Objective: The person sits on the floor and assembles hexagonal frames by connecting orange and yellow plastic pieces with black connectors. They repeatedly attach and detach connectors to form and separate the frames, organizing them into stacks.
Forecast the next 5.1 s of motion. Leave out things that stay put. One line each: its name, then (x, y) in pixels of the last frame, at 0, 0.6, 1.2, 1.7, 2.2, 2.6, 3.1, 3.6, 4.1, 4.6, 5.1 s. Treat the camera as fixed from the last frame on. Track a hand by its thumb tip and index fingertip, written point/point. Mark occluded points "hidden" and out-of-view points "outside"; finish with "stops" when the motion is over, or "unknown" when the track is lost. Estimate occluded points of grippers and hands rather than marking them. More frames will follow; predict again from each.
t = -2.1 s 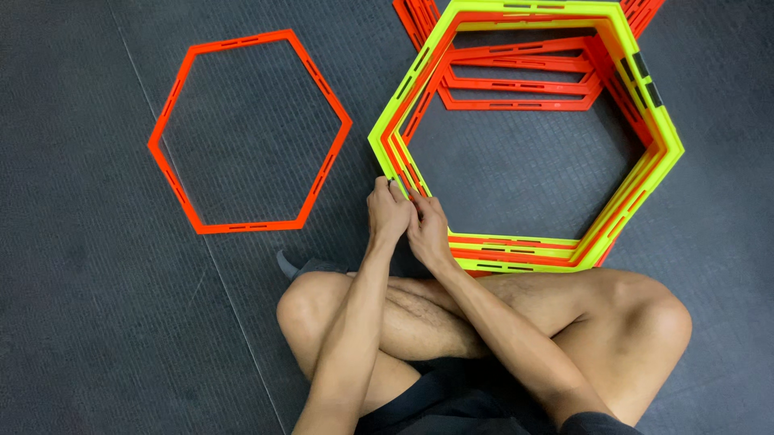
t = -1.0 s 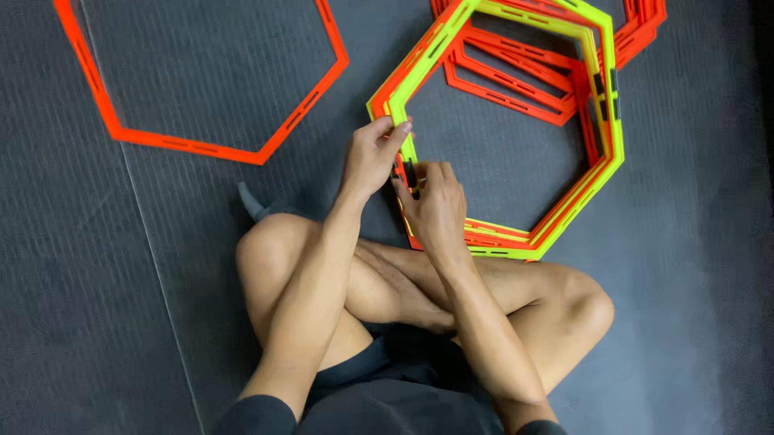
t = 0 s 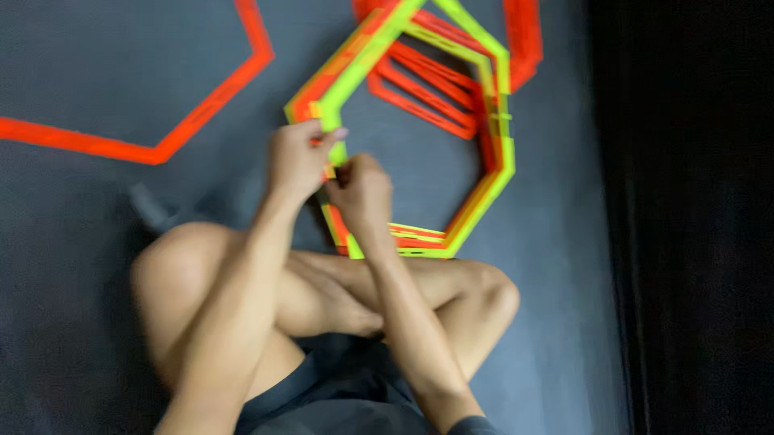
stack of linked yellow and orange hexagon frames: (409, 127) (411, 132) (434, 157) (437, 149) (443, 146) (447, 145) (453, 142) (448, 143) (444, 140) (439, 138) (447, 133)
black double-clip connector: hidden hidden hidden hidden (332, 182) (339, 195) (346, 191) (342, 200) (340, 185) (333, 178) (351, 179)
left hand: (341, 131)/(338, 133) (333, 129)/(325, 141) (337, 131)/(331, 135) (327, 129)/(322, 132) (341, 167)/(331, 149) (348, 172)/(347, 139) (345, 151)/(350, 131) (322, 140)/(325, 134) (356, 190)/(343, 166) (337, 164)/(334, 168) (352, 155)/(357, 167)
right hand: (332, 179)/(348, 173) (326, 185)/(342, 169) (324, 192)/(341, 166) (325, 177)/(330, 171) (324, 190)/(347, 175) (342, 220)/(340, 218) (349, 209)/(340, 202) (339, 205)/(334, 208) (348, 200)/(341, 181) (340, 189)/(343, 169) (358, 186)/(355, 167)

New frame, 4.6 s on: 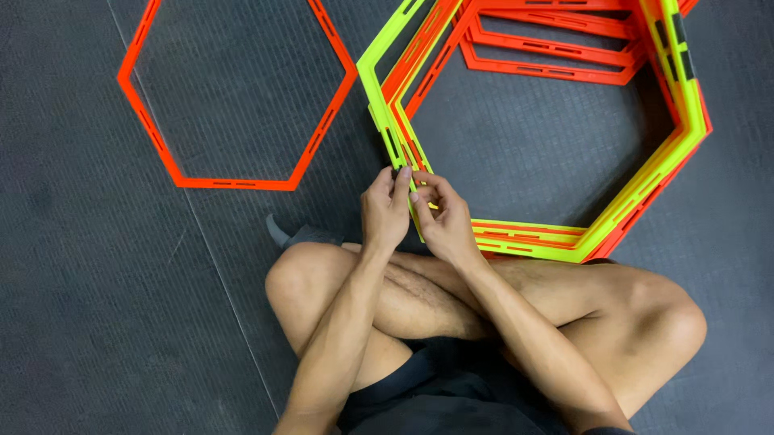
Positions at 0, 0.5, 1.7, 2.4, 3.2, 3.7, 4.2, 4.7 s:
stack of linked yellow and orange hexagon frames: (535, 106) (534, 102) (517, 121) (530, 122) stops
black double-clip connector: (406, 185) (412, 188) (419, 206) (418, 204) (417, 203) (430, 194) (434, 198) (332, 185)
left hand: (407, 170)/(410, 172) (404, 164)/(417, 173) (423, 179)/(405, 167) (429, 171)/(415, 159) (406, 192)/(399, 175) (418, 190)/(422, 167) (421, 195)/(421, 179) (349, 178)/(342, 162)
right hand: (414, 196)/(414, 174) (421, 193)/(416, 174) (424, 219)/(436, 201) (421, 221)/(420, 216) (431, 217)/(433, 202) (438, 207)/(440, 190) (441, 210)/(439, 200) (434, 231)/(446, 204)

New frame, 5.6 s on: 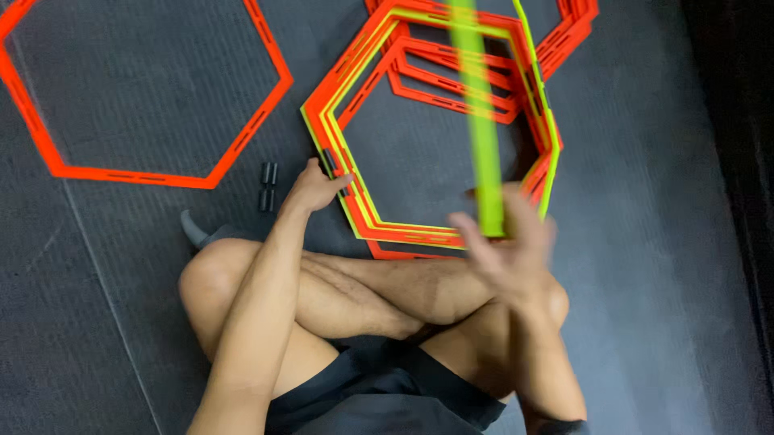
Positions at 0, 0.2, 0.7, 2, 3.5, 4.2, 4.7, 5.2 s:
stack of linked yellow and orange hexagon frames: (438, 123) (455, 126) (455, 122) (438, 115) (550, 117) (650, 134) hidden hidden
single orange hexagon frame: (139, 66) (139, 66) (139, 66) (139, 66) (139, 66) (139, 66) (139, 66) (119, 72)
single orange hexagon frame: (447, 151) (447, 151) (447, 151) (447, 151) (446, 161) (443, 85) outside outside
left hand: (348, 166)/(319, 161) (342, 176)/(330, 169) (299, 159)/(284, 146) (359, 136)/(333, 140) (377, 153)/(359, 126) (327, 91)/(339, 96) (279, 4)/(301, 6) (294, 83)/(269, 66)
right hand: (457, 211)/(477, 199) (669, 195)/(684, 176) (625, 208)/(607, 230) (538, 182)/(557, 178) (652, 202)/(675, 197) outside/(751, 320) unknown

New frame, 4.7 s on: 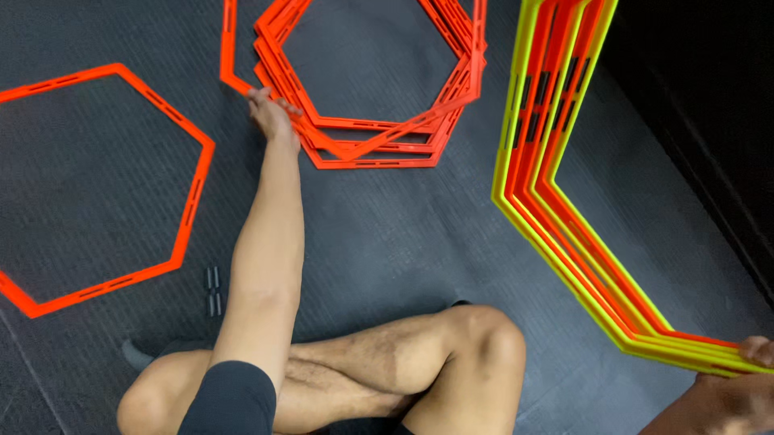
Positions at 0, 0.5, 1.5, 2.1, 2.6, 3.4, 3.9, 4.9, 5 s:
stack of linked yellow and orange hexagon frames: hidden hidden (527, 198) (505, 214) (399, 181) (398, 157) (272, 166) (364, 158) (368, 164)
single orange hexagon frame: (75, 188) (133, 170) (272, 94) (268, 139) hidden hidden hidden hidden hidden
single orange hexagon frame: (353, 42) (403, 52) (403, 52) hidden hidden hidden hidden hidden hidden
left hand: (251, 93)/(270, 91) (276, 151)/(254, 142) (299, 141)/(293, 121) (271, 223)/(252, 194) (290, 274)/(281, 256) (270, 249)/(243, 231) (156, 259)/(103, 252) (302, 225)/(261, 216) (305, 229)/(265, 219)

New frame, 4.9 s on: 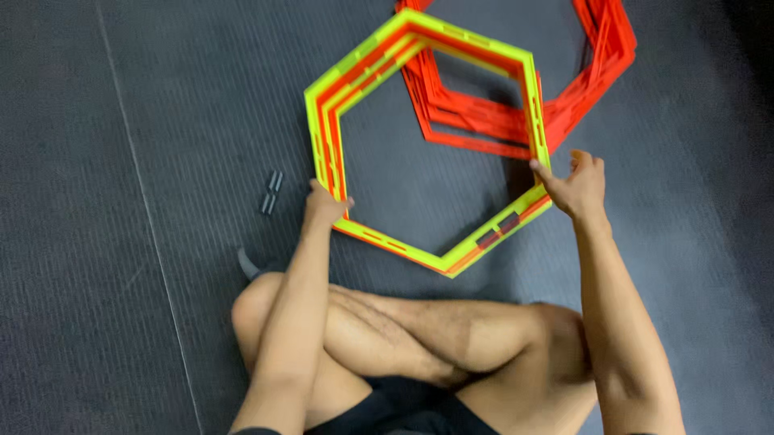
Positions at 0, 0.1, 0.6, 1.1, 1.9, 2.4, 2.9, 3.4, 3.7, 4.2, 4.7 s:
stack of linked yellow and orange hexagon frames: (428, 143) (431, 150) (447, 148) (477, 73) (475, 167) (428, 110) (403, 109) (270, 117) (256, 163) (263, 139) (259, 130)
left hand: (352, 199)/(313, 183) (355, 204)/(318, 187) (350, 179)/(330, 169) (312, 150)/(327, 169) (381, 180)/(354, 170) (343, 141)/(308, 137) (324, 146)/(296, 158) (181, 168)/(160, 169) (169, 198)/(159, 206) (172, 152)/(131, 157) (388, 198)/(358, 159)
right hand: (525, 170)/(562, 168) (517, 166)/(563, 156) (541, 188)/(545, 192) (539, 199)/(543, 202) (420, 238)/(419, 254) (513, 157)/(525, 163) (484, 133)/(498, 138) (388, 149)/(394, 154) (354, 150)/(364, 164) (500, 126)/(519, 109) (517, 92)/(521, 89)

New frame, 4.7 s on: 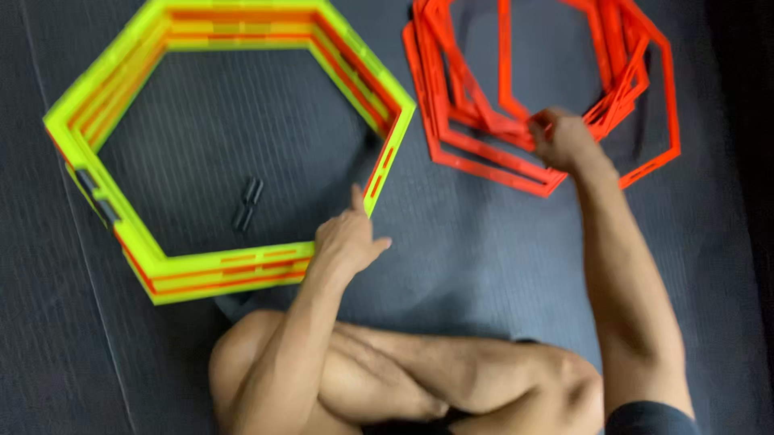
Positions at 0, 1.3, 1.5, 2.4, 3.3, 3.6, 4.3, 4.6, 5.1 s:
stack of linked yellow and orange hexagon frames: (230, 143) (254, 151) (253, 159) (241, 151) (242, 145) (241, 145) (239, 144) (242, 144) (239, 137)
pile of orange hexagon frames: (538, 80) (555, 51) (563, 70) (555, 72) (549, 81) (555, 73) (537, 83) (541, 100) (536, 112)
left hand: (389, 240)/(354, 186) (389, 239)/(358, 196) (386, 246)/(357, 203) (383, 243)/(354, 199) (384, 240)/(357, 197) (384, 239)/(355, 197) (385, 240)/(356, 197) (387, 241)/(357, 198) (378, 246)/(347, 199)
right hand: (532, 123)/(534, 118) (483, 63)/(499, 63) (445, 95)/(477, 75) (474, 121)/(493, 115) (440, 167)/(466, 143) (430, 150)/(459, 121) (448, 149)/(472, 143) (434, 172)/(471, 159) (436, 184)/(462, 174)

